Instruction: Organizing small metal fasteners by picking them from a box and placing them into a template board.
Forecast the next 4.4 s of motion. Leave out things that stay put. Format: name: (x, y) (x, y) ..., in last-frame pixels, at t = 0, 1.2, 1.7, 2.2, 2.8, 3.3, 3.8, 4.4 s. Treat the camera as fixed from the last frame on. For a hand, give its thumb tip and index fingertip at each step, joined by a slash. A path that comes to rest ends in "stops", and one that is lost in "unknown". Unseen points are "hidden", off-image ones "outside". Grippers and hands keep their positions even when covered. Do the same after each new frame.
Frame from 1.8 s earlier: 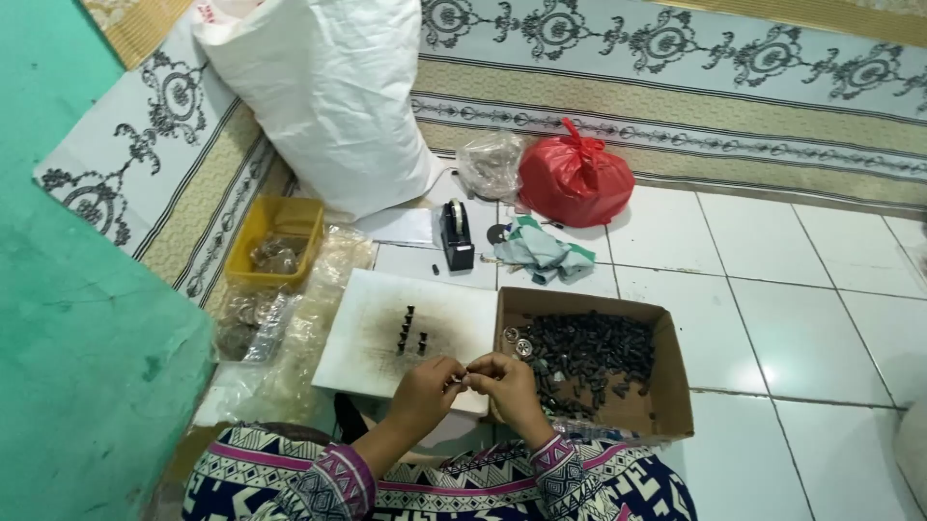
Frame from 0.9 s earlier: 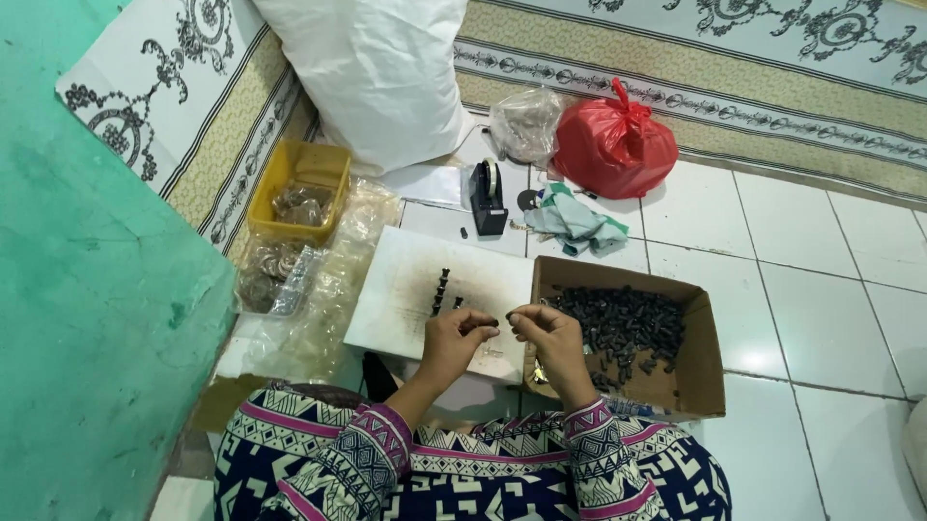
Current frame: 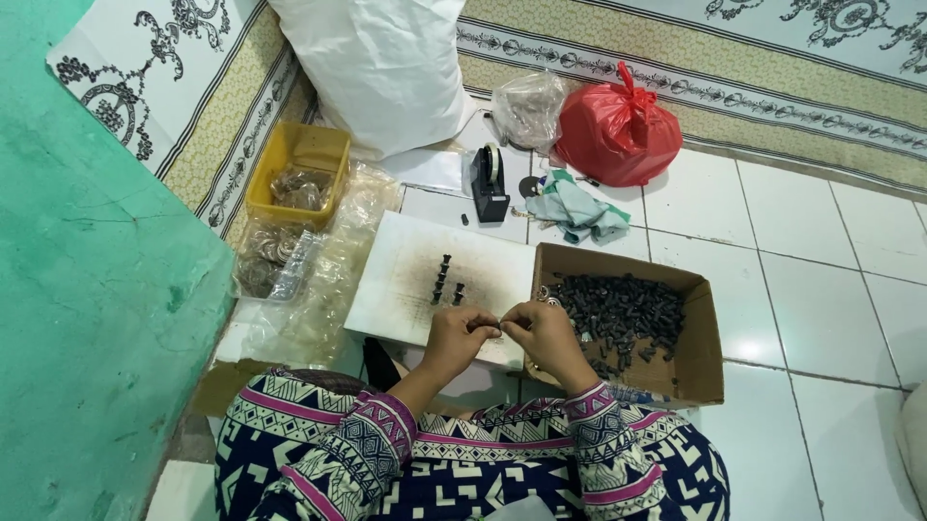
small black fastener: (500, 324) (460, 274) (469, 275) (479, 276) stops
small black fastener: hidden hidden hidden hidden hidden (573, 330) (543, 333) (531, 311)
left hand: (494, 332)/(496, 322) (450, 268)/(458, 258) (474, 278)/(483, 270) (556, 335)/(566, 328) (564, 352)/(562, 334) (565, 339)/(568, 334) (541, 338)/(544, 328) (531, 320)/(533, 308)
right hand: (507, 327)/(505, 320) (468, 276)/(465, 270) (541, 289)/(536, 276) (608, 343)/(607, 334) (576, 341)/(572, 345) (574, 344)/(577, 337) (553, 341)/(550, 338) (551, 313)/(548, 309)

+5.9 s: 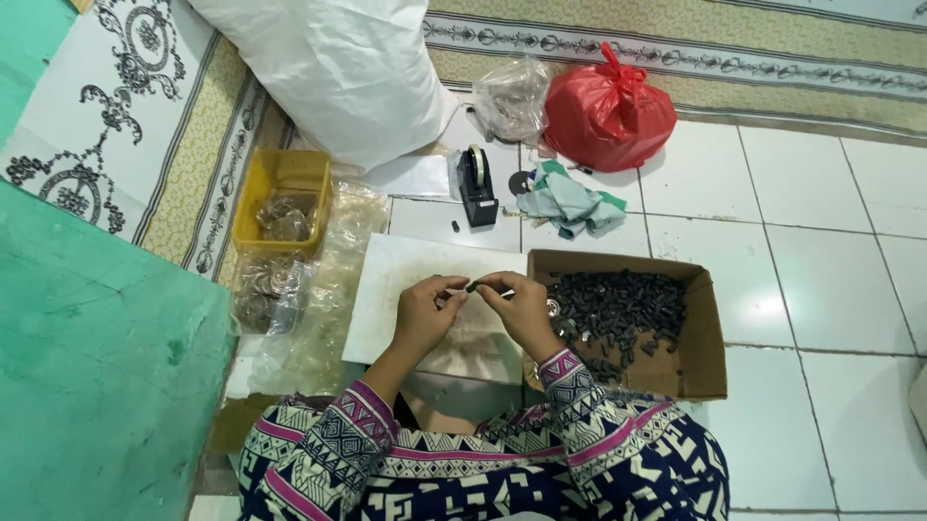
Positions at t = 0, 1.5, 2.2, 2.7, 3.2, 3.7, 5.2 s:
small black fastener: (471, 287) (436, 286) stops
small black fastener: hidden hidden hidden (570, 341) (592, 317) (596, 306) (401, 248)
left hand: (462, 296)/(464, 281) (560, 339)/(566, 332) (566, 366)/(565, 347) (574, 354)/(576, 341) (588, 320)/(585, 313) (592, 308)/(586, 302) (405, 258)/(402, 249)
right hand: (483, 290)/(481, 282) (609, 347)/(603, 338) (571, 357)/(575, 358) (578, 348)/(582, 343) (593, 328)/(597, 313) (598, 317)/(604, 308) (407, 247)/(410, 240)

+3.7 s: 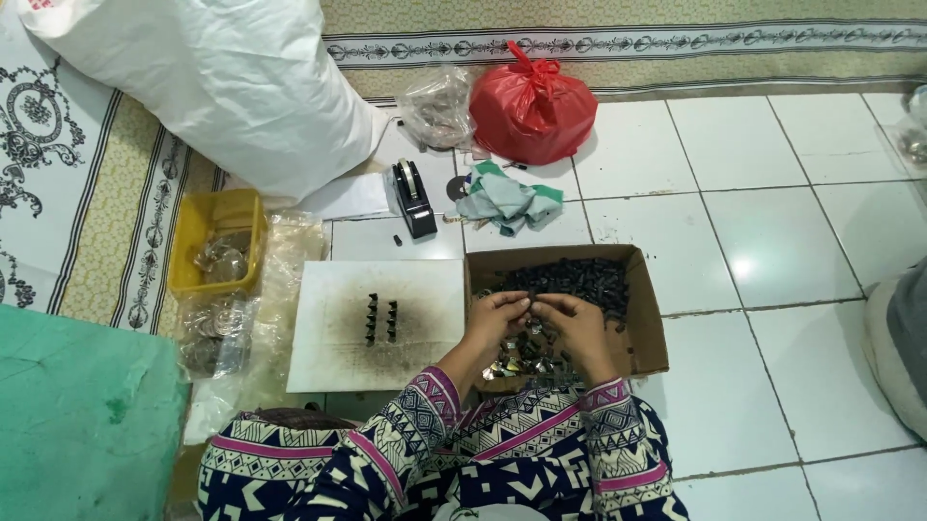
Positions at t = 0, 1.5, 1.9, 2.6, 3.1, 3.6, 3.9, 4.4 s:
small black fastener: (532, 300) (321, 275) (326, 277) (351, 274) (374, 291) stops
left hand: (527, 302)/(525, 297) (322, 285)/(320, 276) (325, 284)/(321, 276) (346, 285)/(345, 269) (351, 286)/(357, 268) (352, 289)/(359, 272) (355, 291)/(359, 275) (461, 335)/(470, 324)
right hand: (532, 310)/(540, 300) (316, 275)/(319, 267) (322, 274)/(324, 269) (353, 281)/(355, 269) (380, 291)/(377, 283) (380, 293)/(372, 285) (415, 289)/(405, 277) (552, 336)/(551, 323)

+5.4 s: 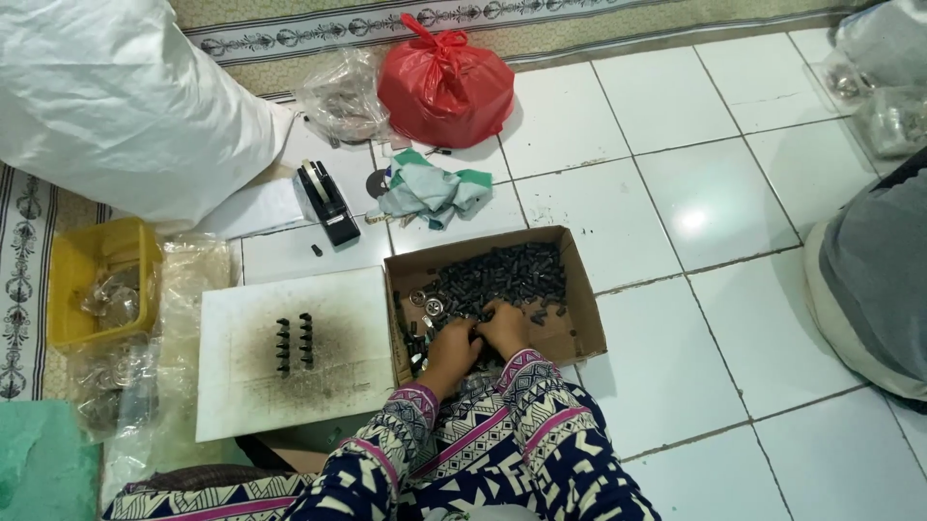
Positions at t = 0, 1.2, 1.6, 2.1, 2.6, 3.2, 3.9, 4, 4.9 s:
small black fastener: (477, 327) (281, 350) (234, 339) (228, 342) (249, 333) (311, 354) hidden hidden (330, 357)
left hand: (476, 340)/(474, 326) (298, 357)/(295, 344) (257, 347)/(256, 332) (252, 348)/(245, 338) (269, 343)/(265, 327) (298, 352)/(303, 332) (320, 352)/(322, 336) (351, 356)/(355, 342) (460, 346)/(464, 339)
right hand: (483, 327)/(487, 316) (298, 346)/(301, 341) (248, 333)/(249, 330) (245, 336)/(248, 330) (269, 335)/(273, 324) (326, 354)/(327, 345) (390, 338)/(384, 323) (433, 331)/(431, 315) (481, 335)/(485, 333)

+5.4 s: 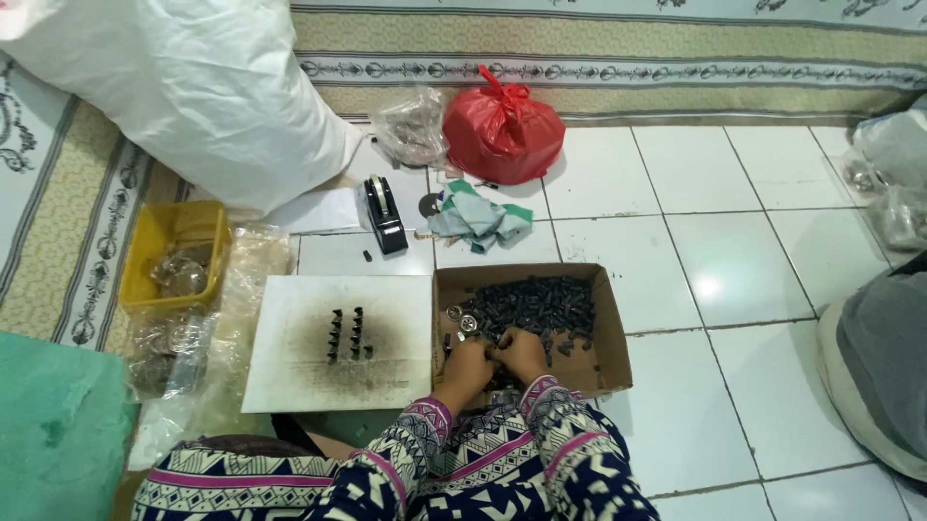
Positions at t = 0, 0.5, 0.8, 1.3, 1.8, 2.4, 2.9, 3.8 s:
small black fastener: (492, 344) (450, 351) (410, 362) (371, 331) (347, 341) (352, 330) (383, 318) (375, 337)
left hand: (490, 359)/(489, 349) (452, 366)/(452, 353) (405, 375)/(406, 364) (369, 346)/(371, 331) (349, 349)/(352, 337) (351, 344)/(355, 326) (353, 323)/(351, 302) (361, 323)/(365, 311)
right hand: (496, 355)/(502, 350) (453, 354)/(456, 344) (415, 366)/(417, 359) (382, 334)/(382, 330) (352, 341)/(354, 337) (355, 337)/(358, 327) (393, 319)/(395, 313) (396, 337)/(392, 325)

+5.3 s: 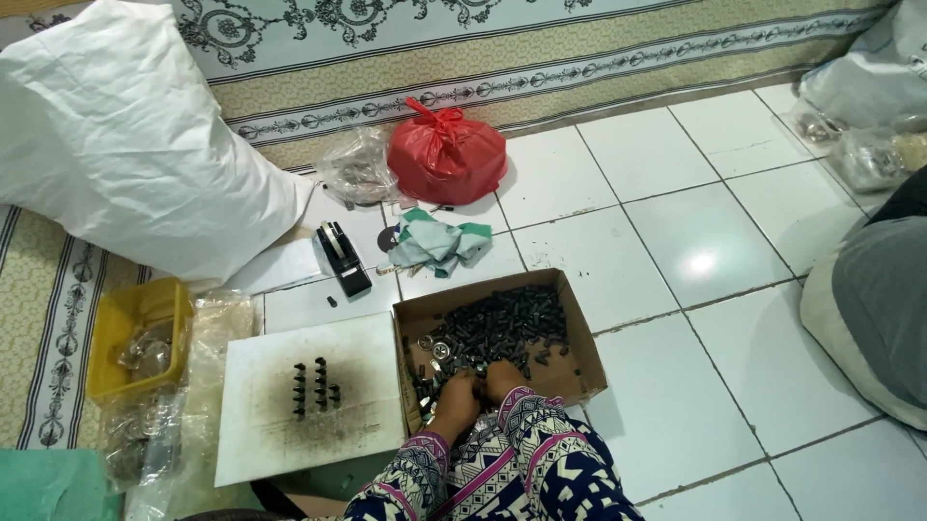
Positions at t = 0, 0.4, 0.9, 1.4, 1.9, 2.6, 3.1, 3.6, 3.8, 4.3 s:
small black fastener: hidden (480, 372) (396, 396) (304, 382) (244, 375) (244, 371) (306, 366) (315, 379) stops
left hand: (471, 400)/(482, 393) (473, 396)/(475, 382) (397, 403)/(396, 401) (314, 385)/(320, 376) (271, 378)/(276, 371) (268, 372)/(271, 365) (297, 378)/(298, 358) (307, 376)/(311, 361) stops
right hand: (493, 385)/(498, 387) (480, 379)/(480, 368) (405, 395)/(413, 387) (317, 381)/(324, 375) (264, 367)/(268, 361) (263, 366)/(267, 357) (323, 361)/(327, 353) (336, 374)/(332, 369) (339, 375)/(333, 368) (350, 376)/(341, 364)

